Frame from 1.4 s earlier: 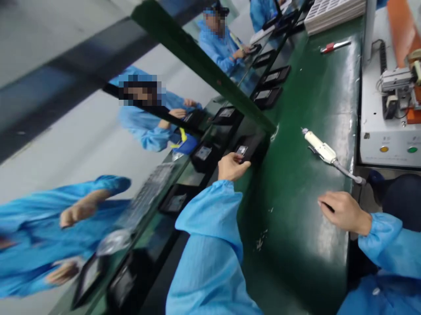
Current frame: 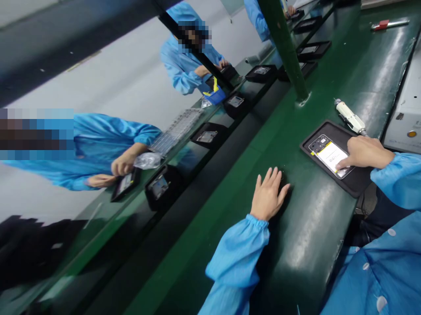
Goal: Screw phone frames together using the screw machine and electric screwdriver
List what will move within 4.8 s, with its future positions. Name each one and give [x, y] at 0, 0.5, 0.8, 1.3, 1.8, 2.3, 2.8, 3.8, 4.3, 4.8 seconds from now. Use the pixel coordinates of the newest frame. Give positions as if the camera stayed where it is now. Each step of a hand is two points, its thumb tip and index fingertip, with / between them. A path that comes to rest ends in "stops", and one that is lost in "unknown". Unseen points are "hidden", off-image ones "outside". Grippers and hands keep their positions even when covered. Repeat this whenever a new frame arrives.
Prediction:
phone frame with white battery: [330, 156] [330, 156] [328, 156] [321, 140] outside outside [380, 132] outside outside outside
left hand: [289, 184]/[285, 170] [310, 186]/[308, 172] [329, 186]/[328, 169] [331, 141]/[320, 135] [402, 147]/[402, 124] [357, 151]/[353, 140] [379, 147]/[378, 148] [359, 150]/[357, 142] stops
right hand: [337, 168]/[351, 156] [334, 161]/[352, 160] [331, 159]/[348, 160] [320, 170]/[322, 168] [420, 91]/outside outside [389, 83]/[368, 84] outside outside outside

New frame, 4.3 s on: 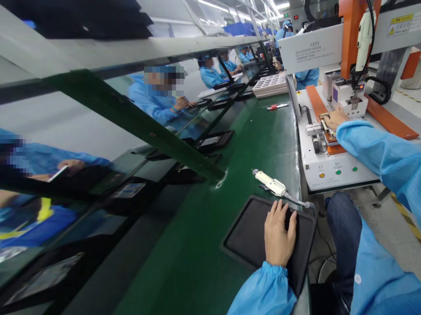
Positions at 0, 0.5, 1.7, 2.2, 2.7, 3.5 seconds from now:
phone frame with white battery: [330, 127] [327, 108] stops
phone frame with white battery: hidden hidden [391, 112] [402, 102] [281, 202] [260, 214]
left hand: [293, 215]/[290, 204] [294, 215]/[290, 204] [292, 216]/[287, 205] [292, 216]/[288, 205] [282, 212]/[285, 198] [266, 218]/[262, 207]
right hand: [324, 116]/[329, 116] [349, 169]/[362, 173] [388, 123]/[401, 123] [409, 110]/[417, 110] [313, 209]/[299, 206] [285, 202]/[289, 204]

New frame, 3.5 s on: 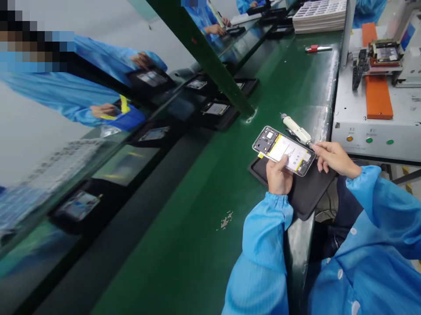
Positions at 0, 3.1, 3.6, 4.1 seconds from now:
black foam tray: hidden [138, 153] [204, 122] hidden
phone frame with white battery: hidden [135, 148] [203, 118] hidden

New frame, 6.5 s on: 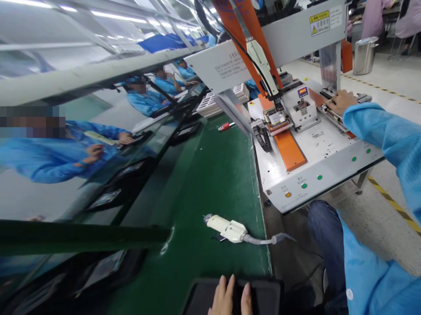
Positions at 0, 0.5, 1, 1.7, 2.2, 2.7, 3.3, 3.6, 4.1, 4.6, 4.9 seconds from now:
phone frame with white battery: [336, 108] [346, 111] [346, 111] hidden hidden hidden hidden hidden hidden hidden hidden
phone frame with white battery: [105, 267] [105, 267] [105, 267] [105, 267] [105, 267] [105, 267] [105, 267] [105, 267] [128, 274] [121, 280] [132, 265]
right hand: [326, 104]/[337, 104] [345, 146]/[354, 149] [355, 157]/[364, 161] [312, 213]/[321, 216] [313, 214]/[320, 216] [314, 215]/[321, 215] [264, 256]/[269, 242] [183, 310]/[176, 296] outside outside outside

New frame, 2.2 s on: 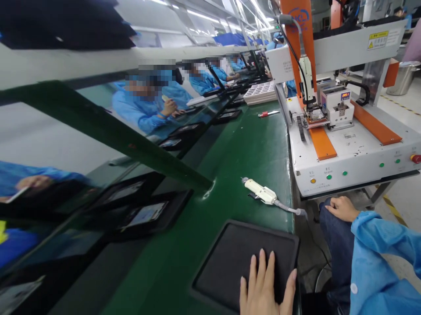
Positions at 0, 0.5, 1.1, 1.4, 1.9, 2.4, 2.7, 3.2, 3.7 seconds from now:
phone frame with white battery: [316, 116] [316, 116] [316, 116] [316, 116] [316, 116] [316, 116] [316, 116] [316, 116] [320, 129]
phone frame with white battery: [147, 214] [147, 214] [147, 214] [147, 214] [163, 213] [157, 216] [170, 206] [230, 261] [238, 292]
left hand: [286, 278]/[273, 252] [289, 276]/[274, 251] [306, 293]/[286, 269] [294, 282]/[278, 263] [299, 288]/[283, 265] [299, 270]/[299, 256] [299, 286]/[283, 263] outside/[219, 295] [254, 300]/[243, 272]
right hand: [327, 206]/[333, 210] [327, 207]/[334, 209] [293, 214]/[296, 206] [223, 236]/[219, 225] [149, 242]/[155, 230] [134, 246]/[144, 236] [145, 235]/[155, 226] [248, 297]/[241, 296] [308, 135]/[317, 132]

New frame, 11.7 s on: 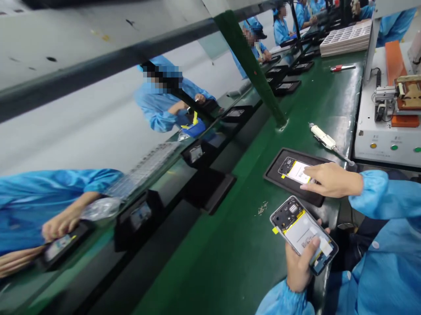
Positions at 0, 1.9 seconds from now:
left hand: [320, 238]/[315, 223] [292, 202]/[283, 191]

